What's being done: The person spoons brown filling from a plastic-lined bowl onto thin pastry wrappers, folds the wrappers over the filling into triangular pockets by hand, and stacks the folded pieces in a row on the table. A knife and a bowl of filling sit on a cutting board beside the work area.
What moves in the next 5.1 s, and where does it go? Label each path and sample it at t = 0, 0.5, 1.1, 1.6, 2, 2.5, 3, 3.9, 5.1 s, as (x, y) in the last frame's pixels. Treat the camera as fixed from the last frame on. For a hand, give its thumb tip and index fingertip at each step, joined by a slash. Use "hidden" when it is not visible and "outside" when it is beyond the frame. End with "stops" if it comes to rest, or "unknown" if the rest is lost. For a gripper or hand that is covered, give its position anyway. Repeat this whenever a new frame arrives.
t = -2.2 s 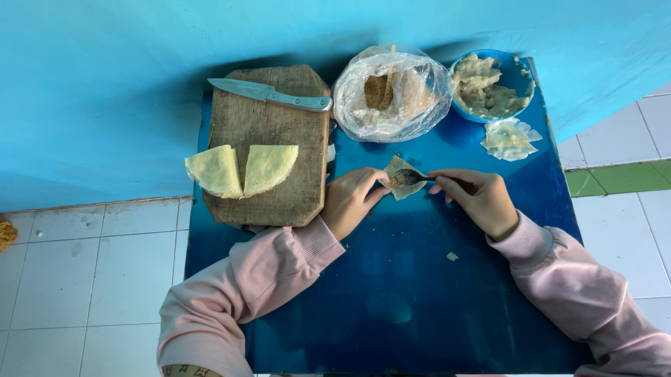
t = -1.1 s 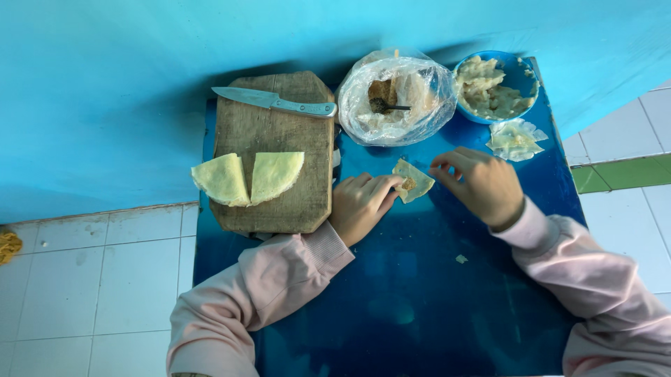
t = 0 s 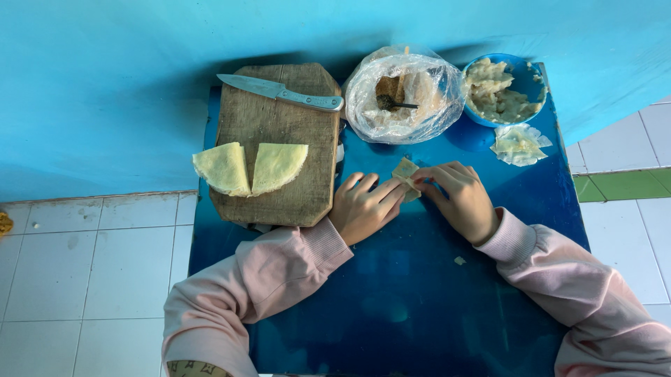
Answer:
right hand: (420, 190)/(418, 178) (420, 194)/(415, 183) (433, 204)/(410, 194) (422, 192)/(418, 182) (421, 191)/(414, 181) (419, 198)/(414, 184) (417, 183)/(411, 178) (415, 187)/(413, 177) (416, 180)/(412, 173)

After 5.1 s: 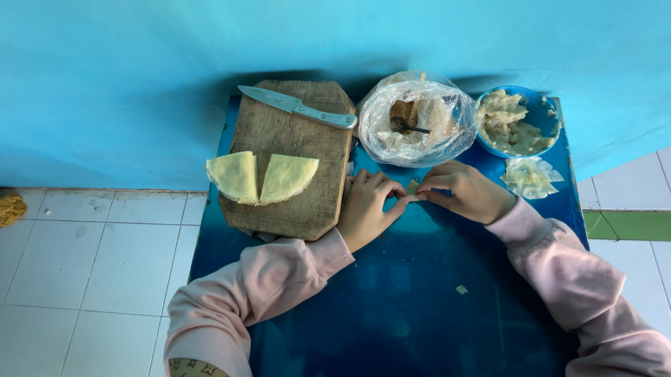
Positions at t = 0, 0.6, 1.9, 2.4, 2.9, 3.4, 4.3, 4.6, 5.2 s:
pastry wrapper with brown filling: (413, 193) (413, 192) (414, 193) (415, 193) (415, 191) (416, 186) (414, 174) (418, 167) (514, 303)
left hand: (408, 203)/(399, 199) (404, 199)/(399, 192) (408, 196)/(404, 193) (411, 204)/(405, 193) (410, 198)/(407, 184) (406, 196)/(409, 186) (400, 195)/(406, 162) (399, 192)/(409, 159) (394, 177)/(406, 156)
right hand: (423, 200)/(420, 194) (423, 198)/(420, 191) (424, 193)/(425, 190) (425, 206)/(425, 192) (422, 199)/(419, 185) (429, 189)/(420, 180) (433, 188)/(421, 168) (418, 176)/(416, 162) (539, 325)/(530, 307)

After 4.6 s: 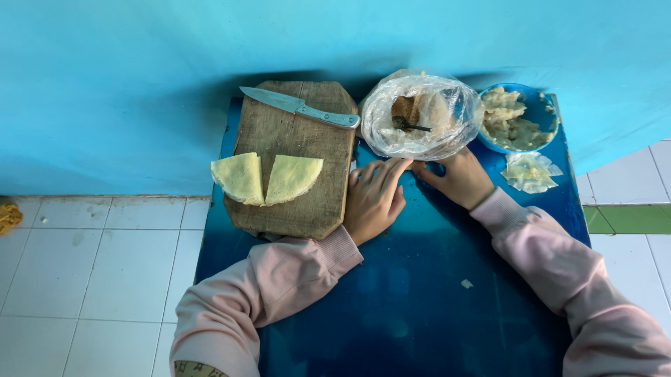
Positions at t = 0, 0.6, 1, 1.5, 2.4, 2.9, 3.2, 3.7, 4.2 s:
pastry wrapper with brown filling: (416, 164) (516, 295) outside hidden hidden hidden hidden hidden hidden
left hand: (398, 189)/(408, 156) (393, 174)/(405, 153) (375, 166)/(390, 152) (362, 157)/(381, 145) (359, 254)/(376, 249) (236, 208)/(236, 200) (246, 167)/(243, 150) (264, 175)/(254, 151) (258, 184)/(241, 148)
right hand: (416, 173)/(415, 160) (541, 316)/(531, 299) outside (457, 332)/(450, 328) outside (469, 285)/(444, 267) (318, 152)/(320, 133) (318, 165)/(326, 148) (322, 177)/(331, 162)

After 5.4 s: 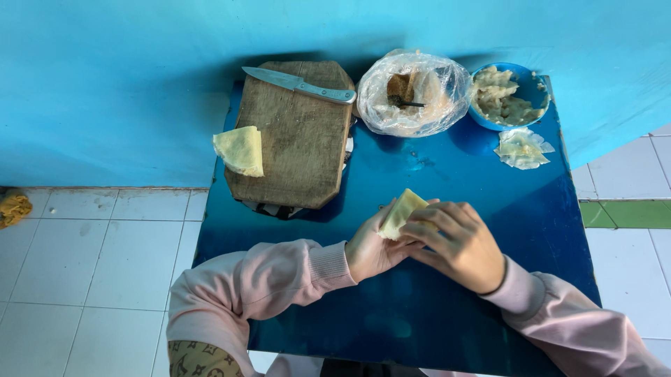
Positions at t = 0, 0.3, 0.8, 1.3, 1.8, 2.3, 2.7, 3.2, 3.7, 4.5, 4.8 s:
wedge-shaped stack of yellow wrappers: (404, 215) (403, 216) (408, 220) (414, 222) (431, 253) (440, 273) (440, 275) (407, 218) (403, 212) (434, 256) (433, 257)
thin triangular pastry wrapper: hidden hidden (408, 228) (435, 203) (457, 173) (410, 177) stops
thin triangular pastry wrapper: hidden hidden hidden hidden hidden hidden hidden hidden hidden (427, 168) (417, 186)
left hand: (392, 201)/(428, 207) (393, 201)/(430, 208) (403, 211)/(428, 216) (408, 224)/(435, 214) (417, 260)/(447, 253) (424, 285)/(457, 269) (425, 287)/(457, 270) (396, 198)/(428, 205) (394, 195)/(425, 205) (429, 253)/(449, 251) (429, 253)/(449, 252)
right hand: (410, 252)/(409, 231) (408, 249)/(406, 232) (426, 227)/(426, 214) (454, 195)/(447, 189) (462, 157)/(455, 150) (409, 209)/(402, 194) (435, 189)/(438, 180) (428, 234)/(425, 215) (419, 230)/(416, 215) (439, 174)/(438, 162) (429, 214)/(415, 194)

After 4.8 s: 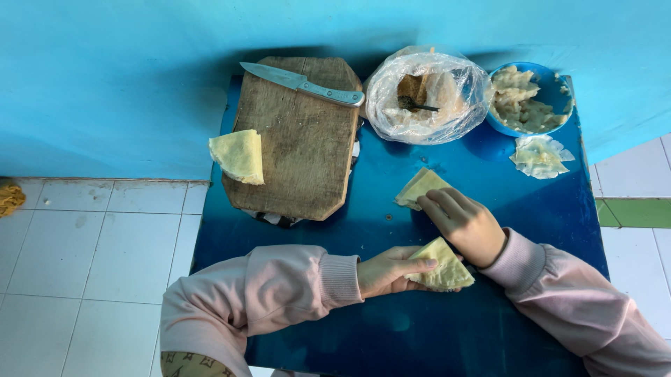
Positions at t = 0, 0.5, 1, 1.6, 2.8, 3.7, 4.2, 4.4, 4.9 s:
wedge-shaped stack of yellow wrappers: (441, 267) (443, 267) (437, 255) (422, 242) (435, 242) (437, 245) (436, 247) (435, 245) (444, 264)
thin triangular pastry wrapper: hidden hidden hidden hidden hidden (435, 259) (462, 236) (455, 235) (473, 199)
left hand: (435, 260)/(455, 258) (437, 261)/(454, 258) (407, 213)/(454, 240) (403, 207)/(444, 234) (419, 226)/(443, 238) (426, 239)/(446, 233) (425, 257)/(444, 235) (424, 255)/(442, 233) (427, 277)/(456, 255)
right hand: (436, 218)/(423, 198) (433, 223)/(418, 202) (441, 229)/(433, 212) (432, 274)/(427, 253) (439, 268)/(434, 237) (440, 260)/(433, 243) (481, 222)/(477, 209) (469, 229)/(467, 210) (490, 181)/(493, 159)

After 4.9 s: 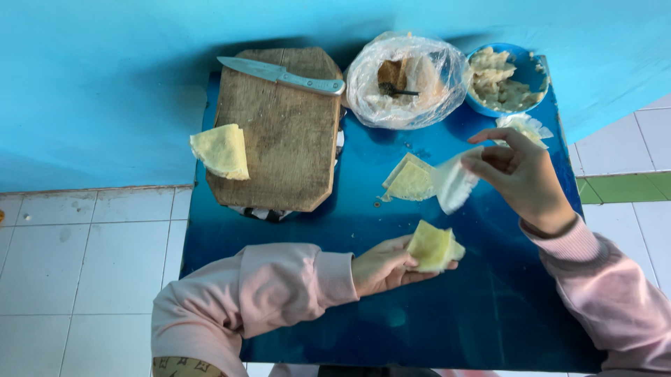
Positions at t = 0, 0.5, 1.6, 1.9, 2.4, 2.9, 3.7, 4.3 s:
wedge-shaped stack of yellow wrappers: (433, 248) (443, 281) (443, 290) (430, 243) (429, 228) (427, 224) (422, 221) (441, 266)
thin triangular pastry wrapper: (455, 180) (417, 181) (414, 187) stops
thin triangular pastry wrapper: hidden hidden hidden hidden hidden hidden (445, 192) (418, 184)
left hand: (416, 262)/(444, 238) (420, 290)/(452, 266) (414, 293)/(450, 275) (397, 221)/(440, 224) (396, 217)/(443, 214) (403, 213)/(438, 217) (412, 238)/(435, 211) (420, 282)/(453, 256)
right hand: (472, 163)/(473, 141) (422, 220)/(408, 195) (397, 221)/(398, 207) (414, 220)/(406, 205) (428, 277)/(426, 255) (429, 259)/(425, 243) (470, 165)/(461, 163) (440, 179)/(436, 165)

